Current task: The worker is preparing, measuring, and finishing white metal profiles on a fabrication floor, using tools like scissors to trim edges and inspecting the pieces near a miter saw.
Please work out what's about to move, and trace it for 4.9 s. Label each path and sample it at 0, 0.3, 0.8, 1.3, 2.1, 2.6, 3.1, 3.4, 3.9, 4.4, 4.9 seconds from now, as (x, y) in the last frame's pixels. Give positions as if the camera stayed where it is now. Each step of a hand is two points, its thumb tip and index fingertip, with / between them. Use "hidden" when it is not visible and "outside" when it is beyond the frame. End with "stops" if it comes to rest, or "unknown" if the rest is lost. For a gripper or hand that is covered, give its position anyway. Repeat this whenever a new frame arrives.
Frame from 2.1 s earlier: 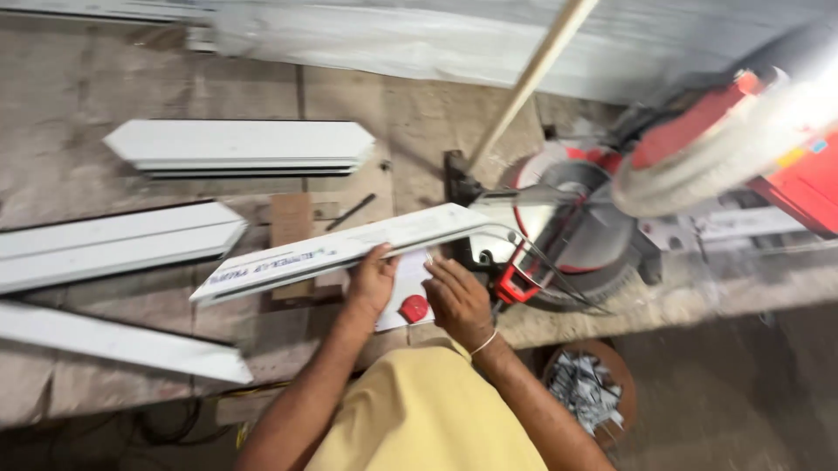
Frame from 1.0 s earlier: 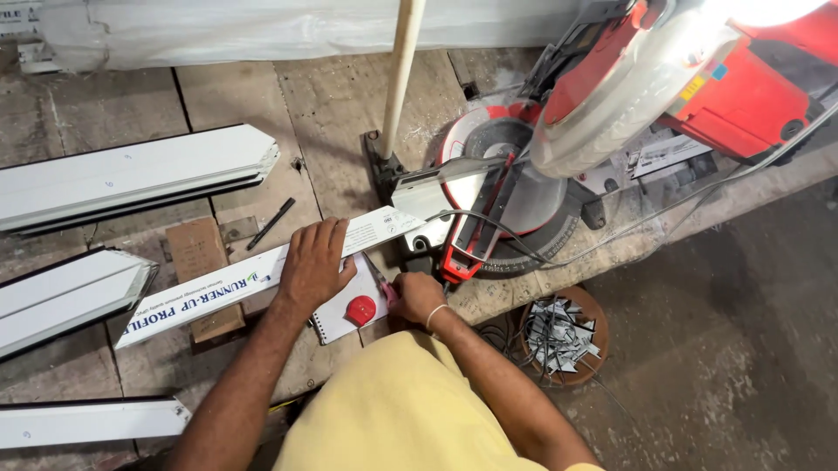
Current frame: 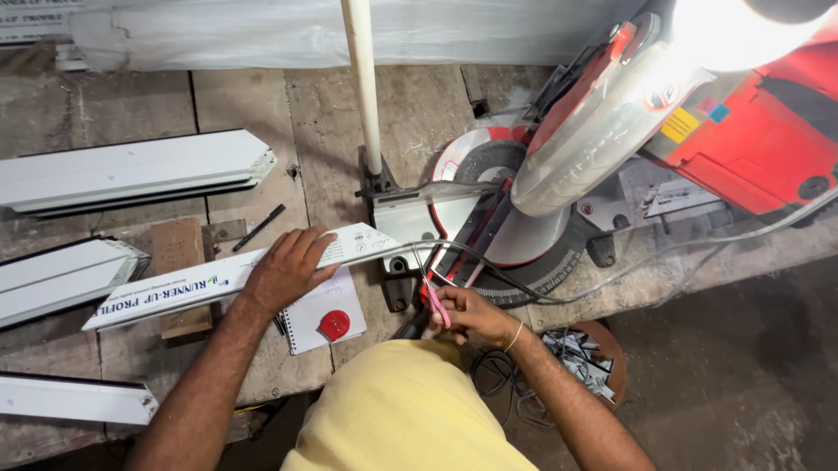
white mitered profile with printed film: (244, 276) (247, 277) (238, 272) (209, 271) (216, 273) (191, 280) outside (171, 268) (212, 257) (226, 254) (226, 254)
pink-handled scissors: (432, 296) (415, 271) (400, 327) (319, 300) (321, 317) stops
long gray sealing strip: (530, 292) (530, 292) (530, 292) (530, 292) (530, 292) (530, 292) (530, 292) (575, 269) (574, 258) (562, 272) (512, 329)
left hand: (334, 269)/(326, 235) (335, 276)/(330, 239) (335, 272)/(317, 230) (236, 283)/(231, 252) (243, 265)/(238, 243) (237, 274)/(232, 248) (60, 270)/(53, 251) (196, 260)/(205, 255) (239, 247)/(247, 242) (300, 286)/(312, 288) (376, 320)/(377, 312)
right hand: (438, 317)/(431, 307) (423, 301)/(424, 297) (409, 341)/(407, 322) (344, 315)/(348, 306) (322, 263)/(310, 251) (314, 276)/(297, 263) (460, 245)/(478, 227) (487, 229)/(495, 219) (499, 208)/(507, 198) (478, 226)/(484, 220) (382, 325)/(381, 311)

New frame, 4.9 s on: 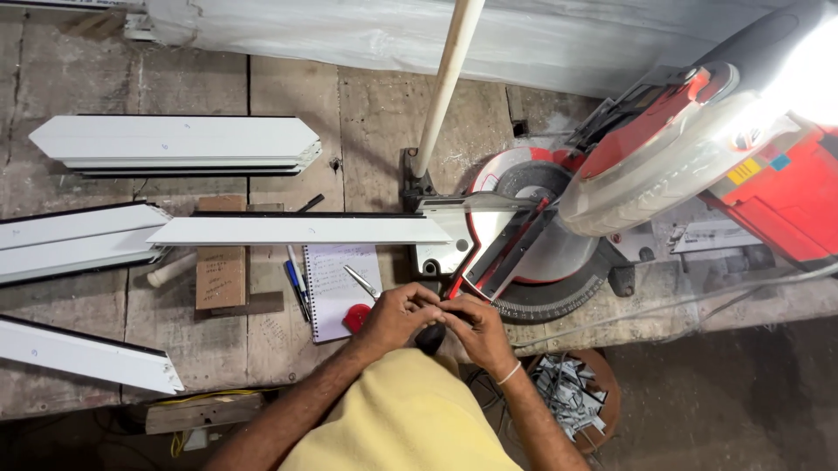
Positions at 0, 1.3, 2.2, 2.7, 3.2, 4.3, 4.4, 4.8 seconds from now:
long gray sealing strip: (563, 336) (587, 322) (588, 321) (586, 317) (592, 318) (590, 320) stops
left hand: (435, 310)/(435, 304) (370, 239)/(374, 247) stops
right hand: (442, 316)/(440, 303) (461, 251)/(458, 246) (461, 253)/(457, 249) (451, 259)/(449, 250) (464, 269)/(461, 261) (452, 270)/(451, 259) (457, 273)/(455, 259) (448, 261)/(453, 242)

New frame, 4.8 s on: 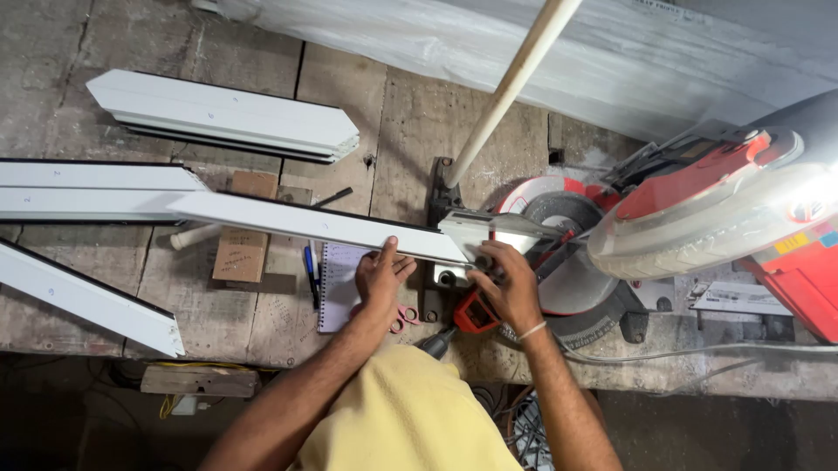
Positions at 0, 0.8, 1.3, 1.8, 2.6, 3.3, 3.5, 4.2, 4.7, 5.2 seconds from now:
white mitered profile with printed film: (321, 226) (339, 227) (345, 228) (353, 226) (354, 226) (353, 229) (353, 227) (339, 230) (353, 231) (352, 229)
long gray sealing strip: (602, 361) (548, 331) (547, 320) (535, 276) (534, 273) (539, 271) (540, 272) (569, 270) (556, 271) (566, 273)
left hand: (394, 241)/(396, 249) (359, 234)/(367, 215) (365, 238)/(370, 217) (369, 229)/(373, 217) (367, 232)/(373, 212) (363, 232)/(369, 215) (363, 232)/(369, 215) (364, 234)/(371, 212) (370, 231)/(370, 221) (368, 233)/(370, 221)
right hand: (469, 274)/(477, 255) (398, 281)/(425, 251) (424, 267)/(436, 250) (382, 278)/(387, 252) (392, 275)/(400, 257) (393, 276)/(399, 258) (394, 275)/(399, 259) (402, 292)/(408, 273) (405, 264)/(401, 252) (407, 271)/(405, 259)

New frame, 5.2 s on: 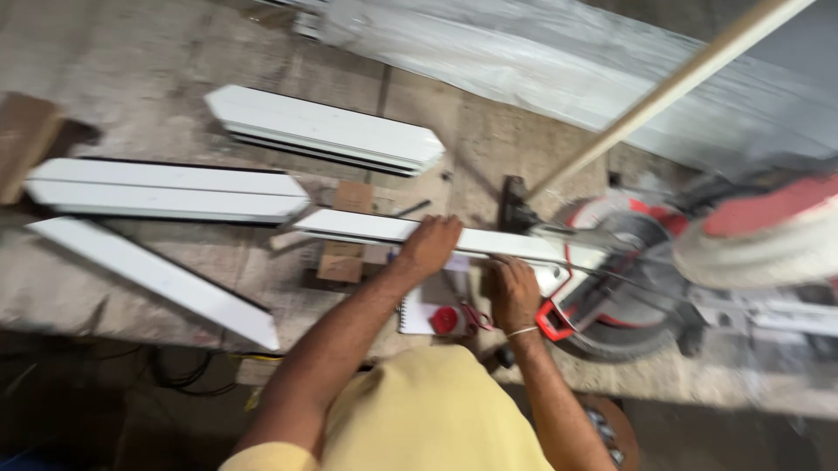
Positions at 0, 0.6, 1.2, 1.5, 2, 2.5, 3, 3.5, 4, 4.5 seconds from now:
white mitered profile with printed film: (432, 237) (420, 241) (431, 244) (429, 243) (432, 243) (431, 243) (418, 240) (444, 233) (450, 256) (440, 254)
pink-handled scissors: (469, 309) (467, 307) (577, 338) (565, 305) (566, 309) (563, 307) (537, 338) (495, 295) (499, 305) (503, 316)
long gray sealing strip: (635, 283) (711, 305) (711, 305) (711, 305) (711, 305) (711, 305) (711, 305) (711, 305) (711, 305) hidden
left hand: (447, 241)/(450, 230) (456, 258)/(462, 227) (455, 264)/(464, 229) (451, 265)/(462, 231) (452, 265)/(464, 231) (450, 268)/(463, 233) (448, 259)/(458, 226) (440, 245)/(460, 222) (485, 274)/(493, 243) (465, 279)/(481, 245)
right hand: (493, 275)/(493, 264) (476, 319)/(479, 315) (576, 359)/(561, 344) (568, 330)/(558, 314) (574, 335)/(560, 317) (569, 333)/(559, 320) (536, 353)/(535, 338) (499, 318)/(499, 309) (504, 309)/(518, 280) (508, 340)/(523, 316)

